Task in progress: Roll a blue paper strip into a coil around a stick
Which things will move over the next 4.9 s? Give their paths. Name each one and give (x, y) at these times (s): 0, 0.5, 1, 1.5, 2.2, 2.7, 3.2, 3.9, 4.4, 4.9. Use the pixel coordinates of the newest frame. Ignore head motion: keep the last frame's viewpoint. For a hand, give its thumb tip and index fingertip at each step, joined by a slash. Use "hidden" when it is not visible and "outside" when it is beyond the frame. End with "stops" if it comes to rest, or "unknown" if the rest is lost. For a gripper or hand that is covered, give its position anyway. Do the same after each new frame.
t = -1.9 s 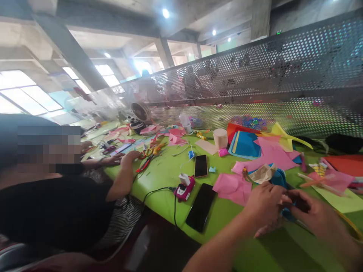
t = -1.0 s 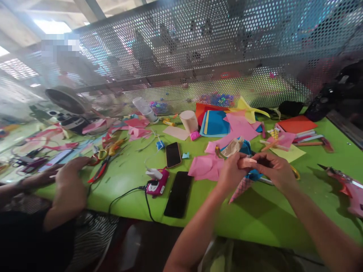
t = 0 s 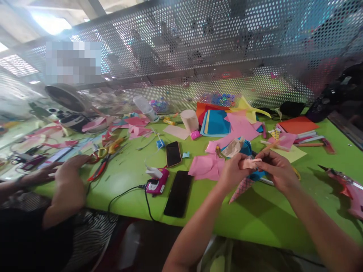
peach clay in clear plastic wrapper: (250, 164) (247, 163) (247, 163) (224, 158) (200, 152) stops
small peach clay ball: hidden hidden (258, 163) (267, 157) hidden hidden hidden hidden hidden hidden
left hand: (255, 170)/(249, 161) (255, 169)/(252, 159) (249, 165)/(253, 163) (214, 147)/(212, 144) (239, 146)/(256, 145) (228, 160)/(248, 145) (238, 161)/(250, 147) (229, 167)/(252, 159) (222, 170)/(236, 153) (230, 175)/(240, 162)
right hand: (255, 162)/(257, 158) (254, 162)/(254, 159) (252, 164)/(254, 162) (270, 151)/(269, 156) (250, 181)/(246, 179) (240, 196)/(238, 166) (237, 197)/(232, 166) (231, 182)/(226, 159) (223, 191)/(215, 166) (221, 192)/(218, 162)

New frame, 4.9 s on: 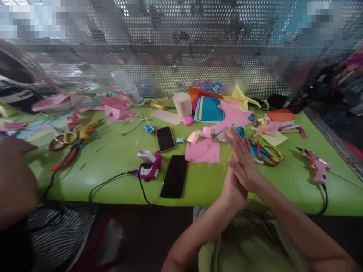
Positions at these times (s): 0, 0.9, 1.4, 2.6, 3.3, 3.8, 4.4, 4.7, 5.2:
pink checkered paper cone with blue coiled top: (245, 159) (245, 159) (242, 163) (252, 166) (251, 164) (246, 159) (256, 159) (258, 160) (260, 161)
small peach clay ball: hidden hidden (270, 162) (274, 164) (274, 150) (271, 149) (270, 147) stops
left hand: (229, 154)/(236, 144) (233, 151)/(248, 150) (238, 165)/(230, 155) (258, 175)/(245, 159) (257, 182)/(249, 150) (248, 172)/(248, 152) (259, 165)/(256, 151) (261, 165)/(258, 153) (264, 165)/(260, 154)
right hand: (225, 166)/(223, 138) (241, 172)/(238, 169) (271, 161)/(270, 159) (275, 164)/(272, 159) (273, 150)/(274, 146) (270, 150)/(270, 146) (270, 147)/(270, 142) stops

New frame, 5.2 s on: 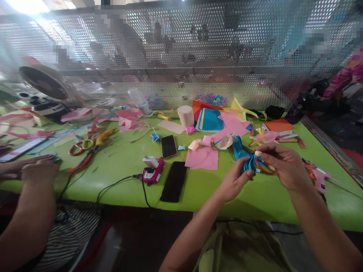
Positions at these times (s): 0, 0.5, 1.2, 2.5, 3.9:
left hand: (255, 171)/(254, 161) (255, 169)/(255, 161) (256, 170)/(256, 161) (256, 169)/(255, 161) (259, 189)/(254, 163)
right hand: (258, 154)/(258, 150) (257, 156)/(257, 153) (257, 158)/(257, 156) (257, 159)/(253, 149) (257, 163)/(247, 151)

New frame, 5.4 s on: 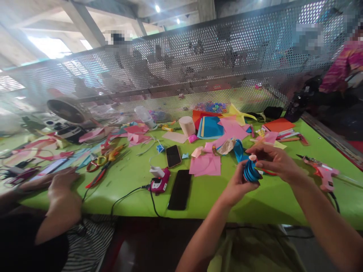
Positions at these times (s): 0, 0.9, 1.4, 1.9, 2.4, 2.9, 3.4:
pink checkered paper cone with blue coiled top: (251, 172) (235, 168) (229, 177) (229, 181) stops
peach clay in clear plastic wrapper: (197, 153) (197, 153) (197, 153) (201, 150) (202, 138) (239, 146) (238, 150)
small peach clay ball: (253, 158) (234, 155) (230, 163) (229, 163) (229, 163) hidden hidden
left hand: (262, 186)/(254, 162) (239, 178)/(230, 159) (234, 178)/(224, 163) (203, 151)/(198, 151) (200, 146)/(198, 142) (237, 155)/(237, 149) (238, 162)/(239, 155)
right hand: (253, 163)/(248, 153) (256, 172)/(253, 170) unknown

